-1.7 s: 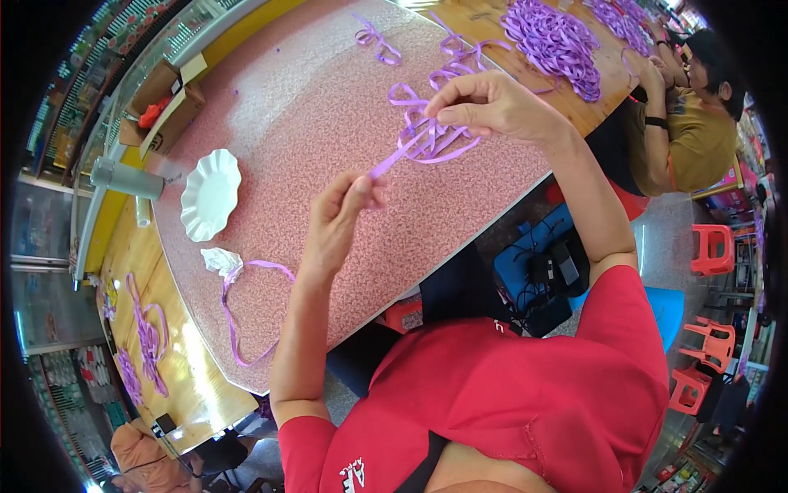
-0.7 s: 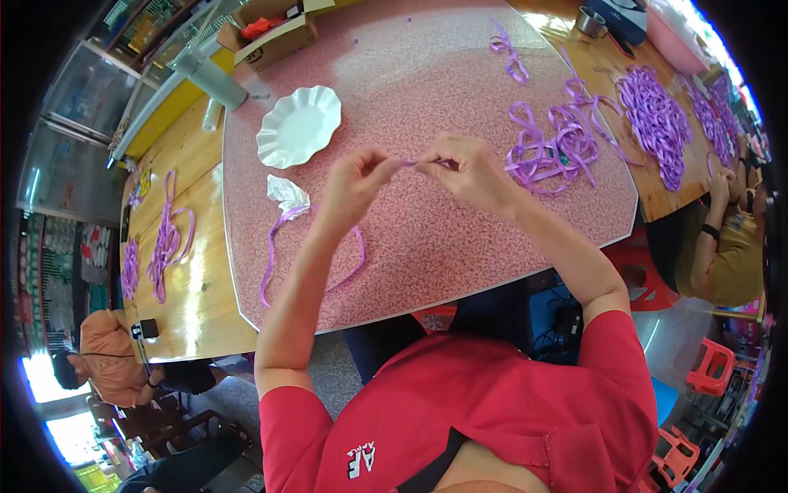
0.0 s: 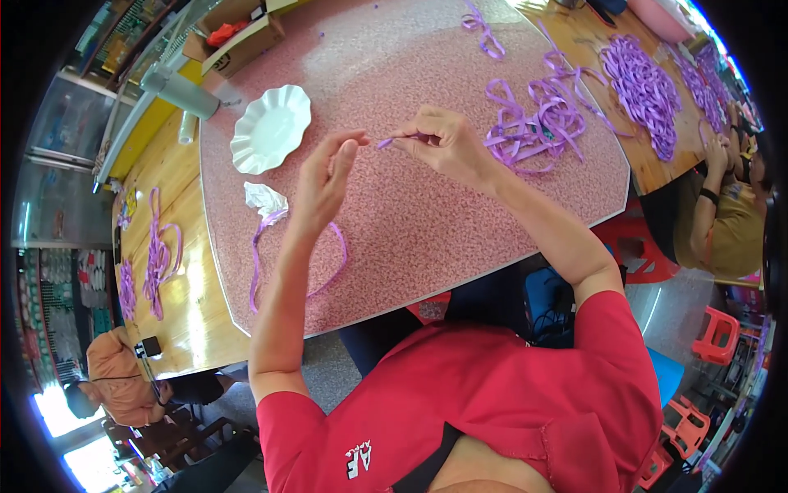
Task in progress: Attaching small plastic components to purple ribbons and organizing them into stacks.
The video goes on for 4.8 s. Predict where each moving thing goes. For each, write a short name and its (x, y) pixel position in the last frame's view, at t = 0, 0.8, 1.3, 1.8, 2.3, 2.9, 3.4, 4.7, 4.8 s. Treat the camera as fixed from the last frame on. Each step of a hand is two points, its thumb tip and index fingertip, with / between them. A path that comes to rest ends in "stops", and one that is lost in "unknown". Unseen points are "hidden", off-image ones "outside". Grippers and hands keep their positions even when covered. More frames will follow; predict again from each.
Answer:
purple ribbon: (392, 142) (397, 138) (401, 130) (401, 132) (397, 138) (402, 136) (420, 133) (393, 132) (392, 130)
left hand: (356, 143)/(365, 141) (376, 125)/(385, 135) (326, 137)/(302, 130) (389, 127)/(404, 152) (387, 121)/(397, 141) (391, 123)/(400, 145) (395, 134)/(401, 137) (386, 141)/(381, 137) (385, 139)/(379, 136)
right hand: (402, 145)/(397, 138) (406, 138)/(399, 129) (412, 134)/(403, 126) (410, 139)/(404, 126) (410, 140)/(404, 129) (412, 139)/(405, 126) (411, 139)/(406, 127) (407, 130)/(404, 128) (405, 133)/(403, 132)

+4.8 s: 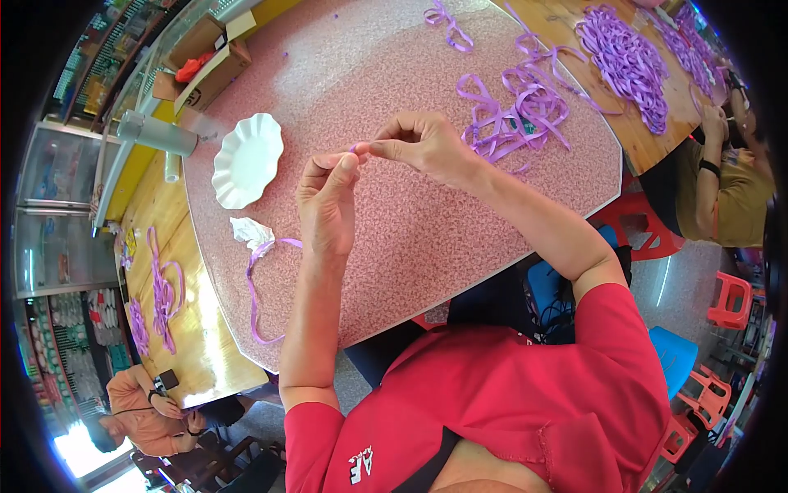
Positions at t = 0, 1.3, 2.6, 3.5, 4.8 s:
purple ribbon: (359, 149) (367, 151) (384, 155) (390, 158) (376, 153)
left hand: (352, 161)/(345, 158) (351, 148)/(359, 144) (369, 158)/(361, 150) (380, 165)/(377, 159) (370, 158)/(364, 151)
right hand: (375, 149)/(372, 147) (383, 156)/(376, 148) (382, 142)/(380, 153) (382, 145)/(386, 156) (380, 145)/(378, 153)

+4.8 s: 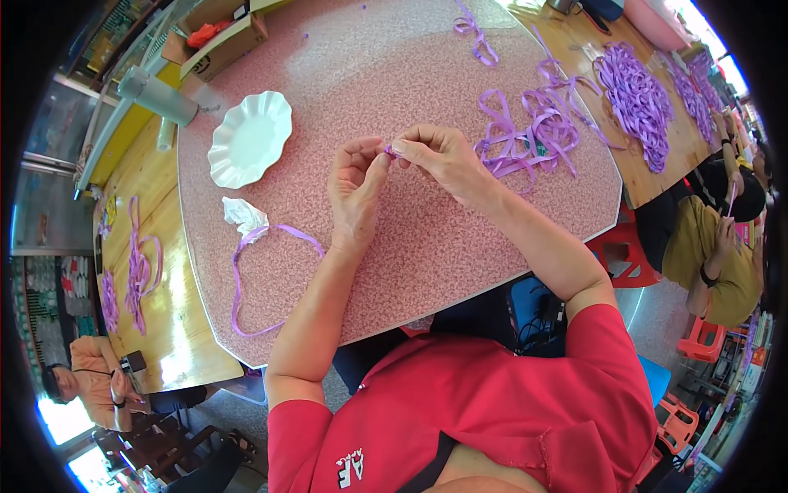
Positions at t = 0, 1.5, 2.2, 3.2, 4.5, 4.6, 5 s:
purple ribbon: (392, 152) (397, 156) (395, 152) (417, 154) (411, 152) (415, 154) (422, 152)
right hand: (398, 144)/(393, 151) (397, 145)/(402, 159) (394, 149)/(397, 155) (403, 163)/(399, 151) stops

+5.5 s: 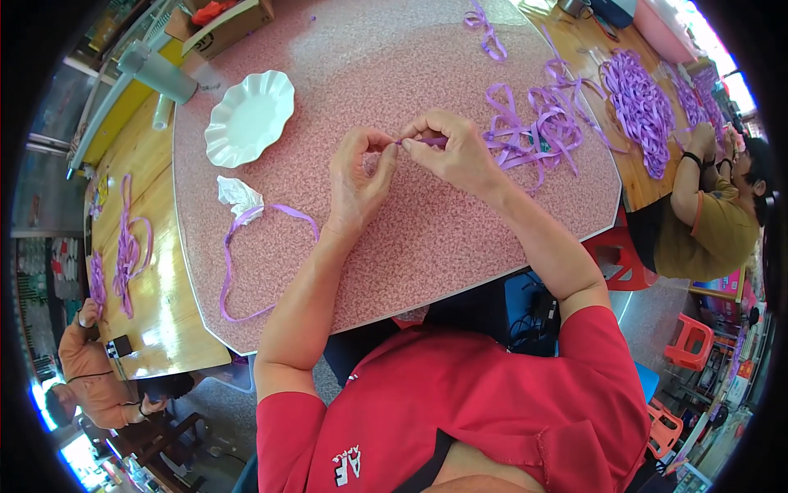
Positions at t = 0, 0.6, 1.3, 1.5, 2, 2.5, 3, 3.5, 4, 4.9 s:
purple ribbon: (425, 142) (397, 140) (378, 194) (374, 250) (513, 221) (479, 169) (435, 209) (398, 237) (504, 202) (444, 240)
left hand: (393, 149)/(388, 143) (390, 148)/(384, 141) (372, 200)/(369, 200) (362, 254)/(358, 257) (465, 235)/(467, 211) (292, 215)/(300, 220) (355, 231)/(359, 231) (365, 240)/(370, 243) (372, 213)/(393, 249) (385, 225)/(394, 246)
right hand: (410, 143)/(406, 136) (407, 139)/(405, 136) (392, 191)/(397, 181) (393, 250)/(400, 240) (653, 166)/(616, 147) (645, 138)/(635, 135) (511, 170)/(519, 128) (399, 246)/(395, 232) (405, 239)/(404, 232) (416, 245)/(416, 234)

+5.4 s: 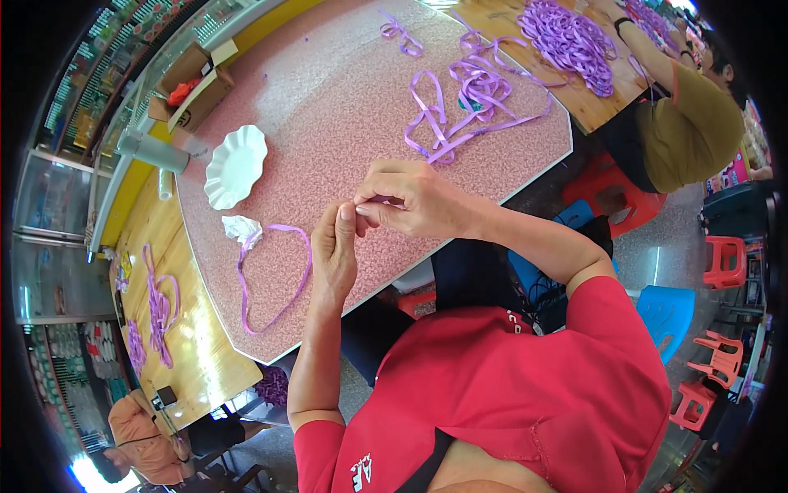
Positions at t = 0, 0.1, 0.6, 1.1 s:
left hand: (346, 207)/(366, 213) (349, 211)/(365, 212) (353, 208)/(366, 216) (358, 220)/(358, 218)

